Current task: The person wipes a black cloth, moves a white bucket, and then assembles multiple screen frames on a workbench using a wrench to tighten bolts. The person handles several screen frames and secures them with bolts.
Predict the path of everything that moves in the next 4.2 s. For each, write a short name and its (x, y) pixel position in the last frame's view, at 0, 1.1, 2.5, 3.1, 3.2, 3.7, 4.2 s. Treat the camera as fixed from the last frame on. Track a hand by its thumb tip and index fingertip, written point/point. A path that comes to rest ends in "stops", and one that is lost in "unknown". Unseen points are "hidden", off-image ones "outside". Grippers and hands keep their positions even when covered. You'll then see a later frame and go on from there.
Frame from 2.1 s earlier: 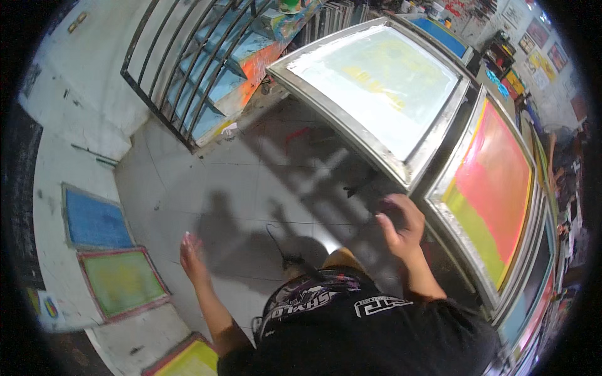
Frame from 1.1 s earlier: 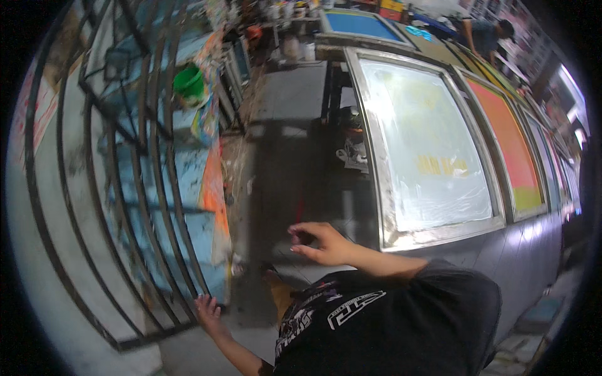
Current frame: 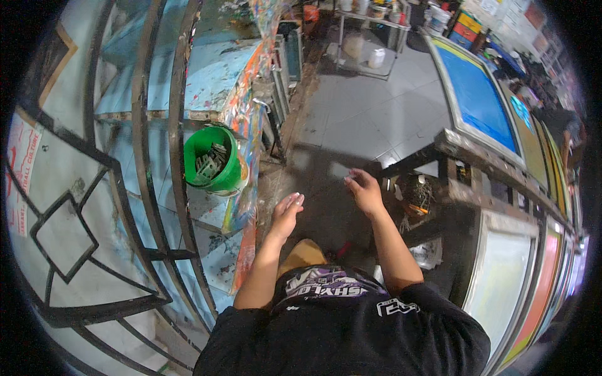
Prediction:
black cloth: (293, 53) (293, 53) (309, 49) (316, 46) (314, 46) (323, 57) (309, 44)
left hand: (301, 196)/(298, 194) (292, 59)/(291, 66) (316, 5)/(320, 10) outside/(324, 0) (321, 1)/(324, 3) (326, 7)/outside (299, 9)/(311, 2)
right hand: (346, 179)/(350, 172) (310, 45)/(312, 43) (322, 11)/(323, 14) (328, 2)/(322, 6) (325, 4)/(317, 7) (323, 5)/(319, 7) (322, 3)/outside

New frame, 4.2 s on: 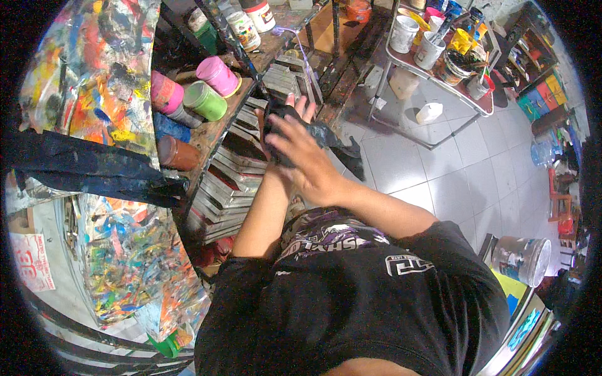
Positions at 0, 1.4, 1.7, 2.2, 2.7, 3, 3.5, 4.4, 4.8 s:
black cloth: (306, 136) (323, 140) (291, 118) (323, 86) (303, 117) (301, 131) (296, 124) (299, 137) (314, 144)
left hand: (260, 117)/(291, 96) (259, 137)/(320, 122) (259, 131)/(312, 113) (296, 129)/(302, 110) (300, 107)/(312, 102) (290, 114)/(306, 108) (301, 118)/(298, 105) (306, 133)/(297, 117) (320, 161)/(324, 139)
right hand: (286, 163)/(274, 137) (307, 89)/(303, 100) (296, 117)/(282, 104) (335, 28)/(315, 37) (313, 141)/(309, 117) (317, 139)/(311, 126) (304, 155)/(289, 118) (292, 114)/(284, 121) (299, 109)/(295, 120)

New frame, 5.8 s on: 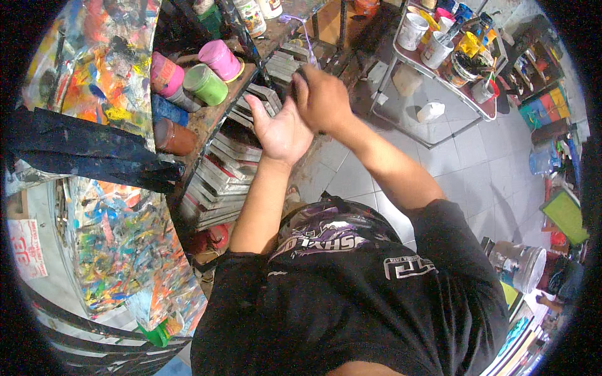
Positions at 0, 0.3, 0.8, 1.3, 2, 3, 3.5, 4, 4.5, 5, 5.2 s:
black cloth: (301, 89) (292, 119) (298, 100) (330, 92) (324, 129) (291, 128) (290, 128) (263, 134) (278, 147) (283, 172) (270, 165)
left hand: (244, 92)/(305, 74) (244, 90)/(280, 79) (285, 89)/(310, 74) (275, 111)/(299, 97) (316, 130)/(288, 88) (283, 125)/(293, 117) (283, 130)/(286, 126) (233, 138)/(238, 130) (253, 135)/(265, 136) (237, 134)/(270, 116) (267, 128)/(263, 112)
right hand: (296, 81)/(305, 79) (285, 112)/(292, 103) (288, 100)/(296, 91) (332, 57)/(326, 53) (316, 89)/(301, 101) (314, 130)/(298, 109) (313, 123)/(311, 127) (337, 116)/(315, 106) (284, 145)/(279, 114) (276, 167)/(265, 130) (274, 137)/(269, 116)

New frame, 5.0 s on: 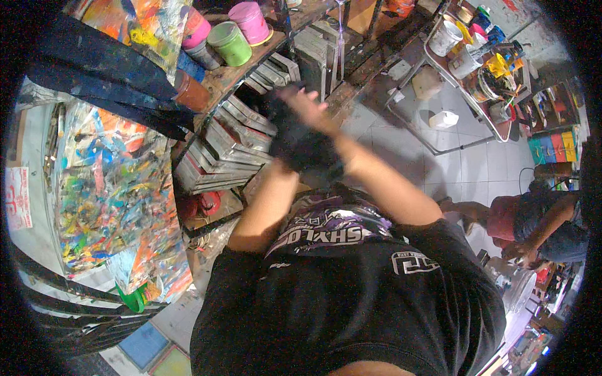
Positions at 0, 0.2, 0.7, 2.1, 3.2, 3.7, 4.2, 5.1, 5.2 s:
black cloth: (303, 143) (288, 134) (339, 122) (325, 97) (327, 44) hidden hidden hidden hidden
left hand: (259, 95)/(297, 85) (291, 96)/(289, 80) (337, 126)/(310, 85) (311, 87)/(317, 90) (345, 55)/(325, 40) (551, 75)/(555, 85) unknown
right hand: (302, 134)/(296, 94) (300, 105)/(298, 83) (329, 93)/(317, 97) (400, 108)/(385, 99) (439, 172)/(440, 173) unknown

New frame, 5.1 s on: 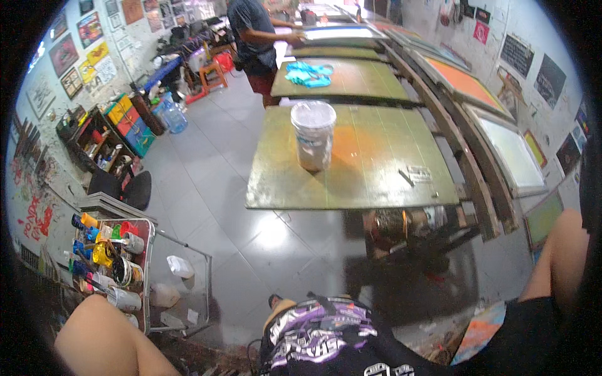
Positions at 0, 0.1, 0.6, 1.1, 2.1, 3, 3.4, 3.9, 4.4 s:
white ink bucket with blue label: (313, 134) (313, 134) (313, 134) (318, 133) (127, 276) (130, 337) (130, 325) (127, 323) (123, 322)
left hand: (226, 195)/(215, 143) (222, 188)/(208, 131) (307, 162)/(269, 143) (333, 155)/(300, 149) (158, 282)/(129, 289) (153, 333)/(155, 348) (152, 319)/(154, 335) (153, 320)/(152, 335) (154, 326)/(161, 342)
right hand: outside outside (522, 221)/(520, 202) (471, 264)/(472, 258) (274, 225)/(271, 219) (164, 204)/(167, 203) (166, 214)/(171, 212) (171, 226)/(174, 224) (182, 227)/(184, 224)

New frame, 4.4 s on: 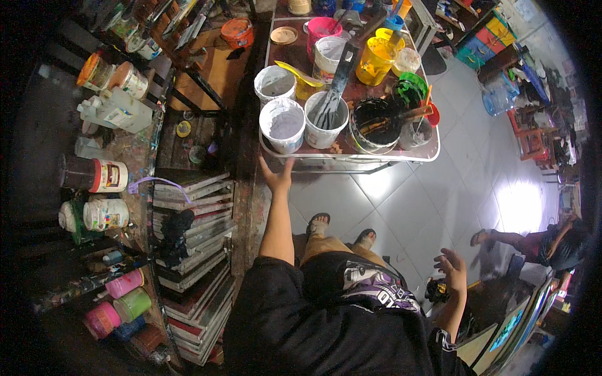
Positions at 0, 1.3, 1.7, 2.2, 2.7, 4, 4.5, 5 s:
black cloth: (175, 237) (175, 237) (172, 235) (187, 232) (271, 215) (178, 236) (175, 242) hidden
left hand: (289, 158)/(262, 156) (199, 177)/(227, 154) (188, 229)/(173, 240) (185, 242)/(180, 247) (254, 212)/(252, 208) (186, 237)/(177, 245) (213, 217)/(212, 215) (395, 231)/(397, 228)
right hand: (441, 258)/(442, 250) (389, 208)/(386, 201) (370, 200)/(366, 192) (376, 210)/(376, 201) (271, 209)/(262, 209) (335, 193)/(333, 192) (390, 214)/(389, 208) (396, 333)/(398, 328)

